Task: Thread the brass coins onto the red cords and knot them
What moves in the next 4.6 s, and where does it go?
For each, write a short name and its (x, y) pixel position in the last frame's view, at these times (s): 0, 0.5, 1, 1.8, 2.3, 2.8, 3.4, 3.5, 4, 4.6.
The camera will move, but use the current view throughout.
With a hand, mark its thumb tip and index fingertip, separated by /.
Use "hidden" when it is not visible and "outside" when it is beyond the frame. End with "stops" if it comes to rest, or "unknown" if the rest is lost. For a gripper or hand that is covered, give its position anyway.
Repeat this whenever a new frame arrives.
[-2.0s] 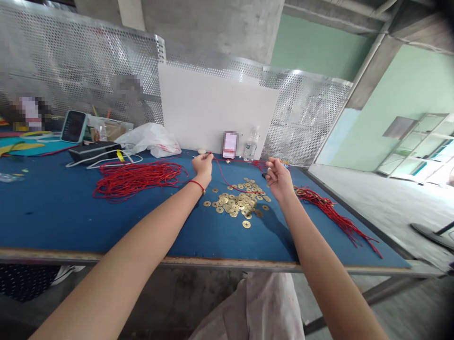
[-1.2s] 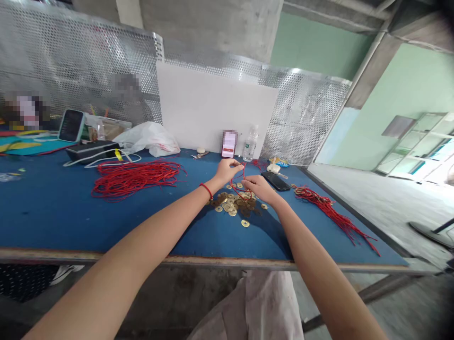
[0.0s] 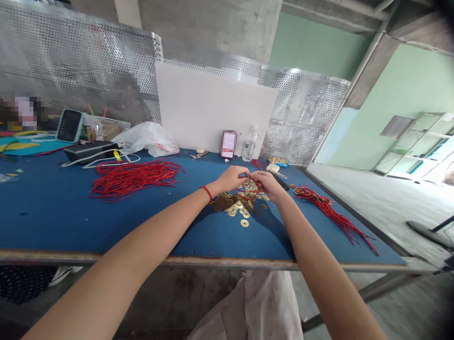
red cord strung with brass coins: (250, 185) (250, 185) (244, 180) (254, 175) (249, 173) (243, 188) (241, 186) (240, 186) (240, 186) (242, 182)
left hand: (249, 179)/(251, 181) (235, 165)/(234, 165) (248, 176)/(242, 178) (238, 175)/(234, 175) (217, 172)/(210, 170) (220, 170)/(214, 172) (234, 187)/(234, 188) (234, 187)/(234, 189) (238, 185)/(238, 186) (244, 181)/(241, 183)
right hand: (248, 175)/(252, 179) (293, 172)/(296, 173) (241, 180)/(242, 172) (265, 171)/(267, 179) (272, 171)/(271, 180) (265, 179)/(268, 178) (244, 188)/(240, 184) (242, 188)/(240, 186) (241, 186)/(241, 188) (245, 183)/(243, 187)

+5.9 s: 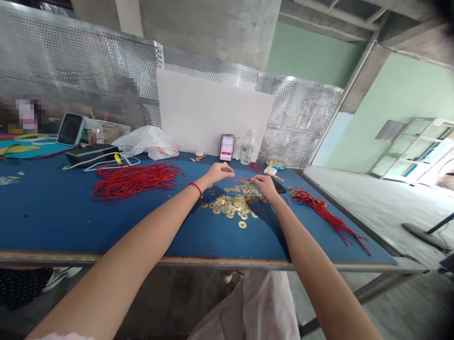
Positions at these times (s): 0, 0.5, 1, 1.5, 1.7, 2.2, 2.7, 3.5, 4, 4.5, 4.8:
red cord strung with brass coins: (245, 180) (243, 181) (238, 188) (246, 186) (245, 184) (241, 190) (238, 190) (244, 190) (245, 195) stops
brass coin: hidden hidden hidden hidden hidden hidden (247, 189) (245, 179) stops
left hand: (236, 175)/(233, 174) (221, 166)/(219, 168) (215, 172)/(213, 174) (244, 188)/(244, 186) (244, 184)/(242, 183) (243, 190)/(242, 189) (240, 190)/(241, 186) (243, 187)/(244, 185) (243, 187)/(244, 184) stops
right hand: (251, 181)/(250, 185) (248, 181)/(246, 184) (244, 188)/(242, 192) (246, 186)/(246, 191) (246, 184)/(246, 189) (245, 198)/(243, 195) (247, 189)/(250, 190) (247, 178)/(247, 179) (248, 177)/(250, 180) (247, 183)/(248, 185) (247, 181)/(248, 183)

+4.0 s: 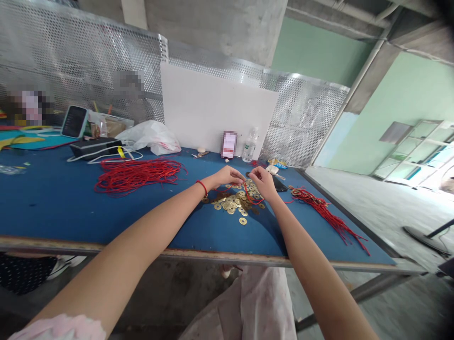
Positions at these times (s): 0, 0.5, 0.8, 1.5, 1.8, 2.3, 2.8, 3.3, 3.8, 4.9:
red cord strung with brass coins: (246, 192) (247, 190) (249, 191) (251, 190) (251, 187) (250, 181) (247, 188) (253, 180) (248, 189) (250, 189)
brass coin: (248, 175) (246, 179) (246, 177) (247, 175) (245, 176) (238, 171) (241, 176) (233, 168) stops
left hand: (245, 184)/(245, 181) (246, 185)/(246, 181) (247, 182)/(247, 179) (247, 178)/(246, 176) (245, 178)/(244, 176) (238, 173)/(237, 171) (240, 179)/(241, 176) (233, 170)/(232, 167) (234, 170)/(233, 167) (234, 167)/(233, 163)
right hand: (250, 174)/(251, 177) (248, 180)/(249, 182) (248, 178)/(250, 181) (247, 178)/(249, 177) (247, 179)/(251, 178) (251, 176)/(252, 175) (244, 178)/(245, 183) (288, 159)/(284, 165) (272, 162)/(271, 165) (304, 171)/(301, 169)

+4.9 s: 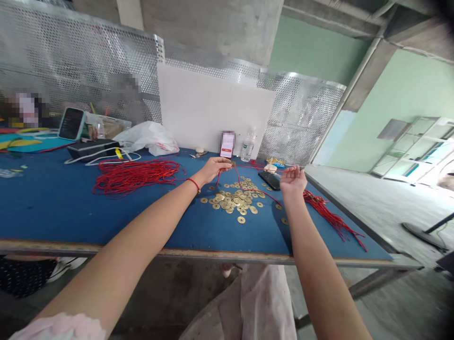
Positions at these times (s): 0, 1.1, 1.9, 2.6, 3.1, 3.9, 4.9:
red cord strung with brass coins: (248, 188) (246, 186) (246, 187) (248, 188) (247, 186) (239, 181) (244, 183)
brass coin: (233, 165) (241, 165) (244, 172) (243, 171) (228, 162) (236, 166) (229, 164)
left hand: (232, 166)/(231, 163) (241, 168)/(241, 165) (245, 175)/(245, 174) (242, 172)/(241, 170) (229, 164)/(225, 161) (239, 165)/(236, 163) (232, 165)/(229, 163)
right hand: (301, 170)/(298, 167) (252, 172)/(250, 171) (247, 175)/(247, 176) (268, 166)/(264, 170) (291, 177)/(292, 175) (240, 183)/(245, 178) (288, 162)/(290, 159)

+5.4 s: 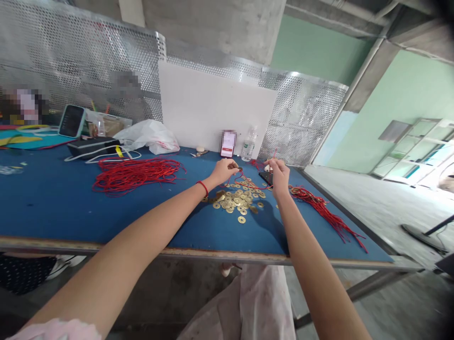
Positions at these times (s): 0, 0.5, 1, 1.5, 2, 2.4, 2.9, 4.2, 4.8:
red cord strung with brass coins: (248, 184) (249, 185) (249, 185) (247, 186) (249, 186) (249, 186) (249, 184) (236, 185) (228, 182)
brass coin: (239, 169) (246, 170) (244, 167) (244, 167) (247, 170) (248, 173) (247, 175) (224, 172) (214, 156)
left hand: (239, 171)/(238, 170) (245, 172)/(245, 172) (244, 168)/(243, 168) (243, 168)/(243, 169) (246, 172)/(246, 172) (248, 174)/(248, 175) (246, 176)/(245, 175) (224, 174)/(224, 172) (215, 157)/(212, 156)

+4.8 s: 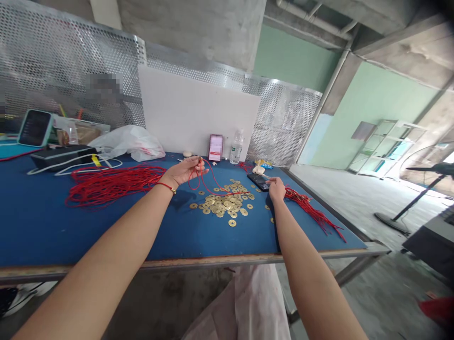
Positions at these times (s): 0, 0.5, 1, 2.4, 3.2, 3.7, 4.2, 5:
red cord strung with brass coins: (216, 187) (217, 189) (218, 190) (223, 188) (235, 184) (235, 190) (233, 183) (235, 190)
brass coin: hidden hidden hidden hidden hidden hidden (236, 194) (235, 181)
left hand: (202, 162)/(200, 162) (205, 163)/(202, 163) (208, 163)/(207, 163) (232, 178)/(229, 179) (230, 178)/(228, 179) (231, 183)/(230, 183) (231, 176)/(230, 177) (234, 182)/(234, 182)
right hand: (273, 183)/(268, 180) (268, 183)/(263, 178) (268, 185)/(264, 178) (229, 181)/(229, 187) (242, 186)/(241, 186) (239, 208)/(236, 202) (235, 194)/(239, 196) (236, 182)/(236, 186)

